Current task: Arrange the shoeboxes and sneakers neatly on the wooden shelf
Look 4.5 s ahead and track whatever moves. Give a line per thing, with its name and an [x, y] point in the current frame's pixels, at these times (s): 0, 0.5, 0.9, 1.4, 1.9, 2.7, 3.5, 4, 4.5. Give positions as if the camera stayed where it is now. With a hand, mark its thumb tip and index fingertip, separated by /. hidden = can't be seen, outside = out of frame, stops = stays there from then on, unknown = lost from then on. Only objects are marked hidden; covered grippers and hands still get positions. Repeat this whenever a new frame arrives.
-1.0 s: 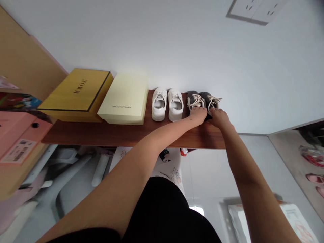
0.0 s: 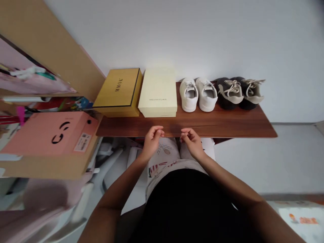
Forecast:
mustard yellow shoebox: [119, 92] [109, 86] [99, 80] [124, 96] [123, 92] stops
cream shoebox: [158, 92] [159, 93] [165, 91] [164, 97] [163, 93] stops
white sneaker: [189, 95] [189, 95] [189, 95] [189, 95] [189, 95] [190, 88] [194, 92] stops
white sneaker: [207, 95] [207, 95] [207, 95] [207, 95] [207, 95] [212, 89] [213, 93] stops
black and beige sneaker: [229, 92] [229, 92] [229, 92] [229, 92] [229, 92] [229, 92] [229, 92] [241, 87] [237, 91]
black and beige sneaker: [250, 92] [250, 92] [250, 92] [250, 92] [250, 92] [250, 92] [250, 92] [260, 86] [254, 86]
right hand: [183, 133]/[184, 132] [162, 104]/[163, 109] [161, 101]/[169, 97] [158, 122]/[156, 121] [159, 121]/[156, 118] [212, 100]/[221, 98] [249, 105]/[255, 101] [267, 96]/[271, 99] [267, 94]/[267, 94]

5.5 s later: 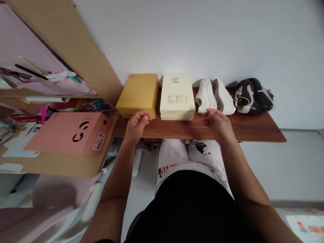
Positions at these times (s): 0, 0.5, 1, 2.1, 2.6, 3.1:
mustard yellow shoebox: [139, 95] [139, 95] [139, 95] [131, 94] [135, 96] [138, 94]
left hand: [148, 116]/[148, 115] [114, 96]/[115, 99] [115, 95]/[124, 98] unknown

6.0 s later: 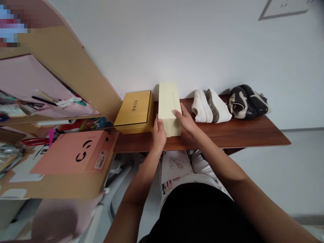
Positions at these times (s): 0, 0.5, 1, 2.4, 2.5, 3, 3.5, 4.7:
cream shoebox: [170, 108] [178, 106] [174, 113] [168, 108] stops
left hand: [159, 119]/[161, 115] [162, 126]/[165, 125] [162, 125]/[157, 122] [210, 123]/[197, 115] [211, 119]/[198, 112] [207, 119]/[202, 112] unknown
right hand: [176, 109]/[177, 100] [194, 109]/[191, 104] [192, 118]/[184, 119] [221, 116]/[225, 112] [219, 117]/[222, 114] [217, 118]/[221, 111] [212, 120]/[213, 113] [253, 111]/[262, 111]

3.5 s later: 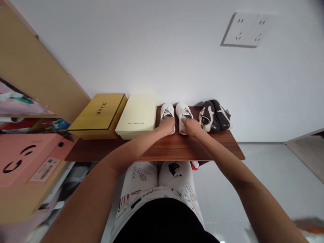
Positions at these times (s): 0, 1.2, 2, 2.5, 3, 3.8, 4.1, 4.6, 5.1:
mustard yellow shoebox: [99, 115] [99, 115] [99, 115] [99, 115] [99, 115] [100, 115] [91, 114] [97, 119] [101, 116]
right hand: [181, 132]/[183, 125] [218, 126]/[226, 127] [217, 131]/[219, 125] [215, 129]/[217, 122] [179, 159]/[177, 157] [139, 128]/[145, 132] [130, 127]/[140, 124] [132, 144]/[131, 144] [141, 142]/[139, 139]

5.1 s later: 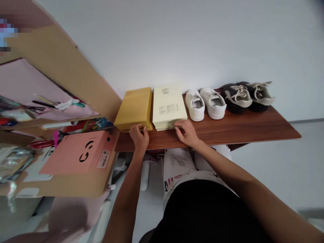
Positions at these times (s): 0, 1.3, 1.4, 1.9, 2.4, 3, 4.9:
black and beige sneaker: [259, 96] [259, 96] [259, 96] [264, 88] [257, 89] [254, 92] [254, 92]
left hand: [147, 129]/[145, 127] [206, 117]/[196, 110] [232, 115]/[226, 104] [249, 96]/[244, 97] unknown
right hand: [178, 128]/[175, 125] [241, 111]/[244, 109] [255, 106]/[264, 102] [277, 96]/[278, 97] [270, 99]/[272, 97] [274, 105]/[277, 102] [157, 147]/[157, 141]

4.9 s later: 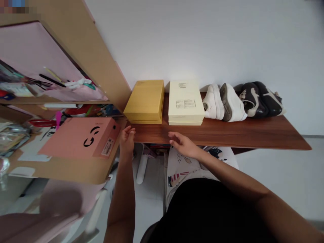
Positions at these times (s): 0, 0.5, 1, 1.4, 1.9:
mustard yellow shoebox: [146, 101] [145, 101] [145, 101] [145, 101] [140, 98]
left hand: [132, 130]/[130, 127] [115, 108]/[120, 108] [116, 104]/[128, 106] [128, 109]/[132, 106] [117, 107]/[118, 106]
right hand: [169, 140]/[167, 135] [149, 109]/[160, 104] [152, 105]/[164, 104] [154, 107]/[158, 108] [152, 108]/[158, 104]

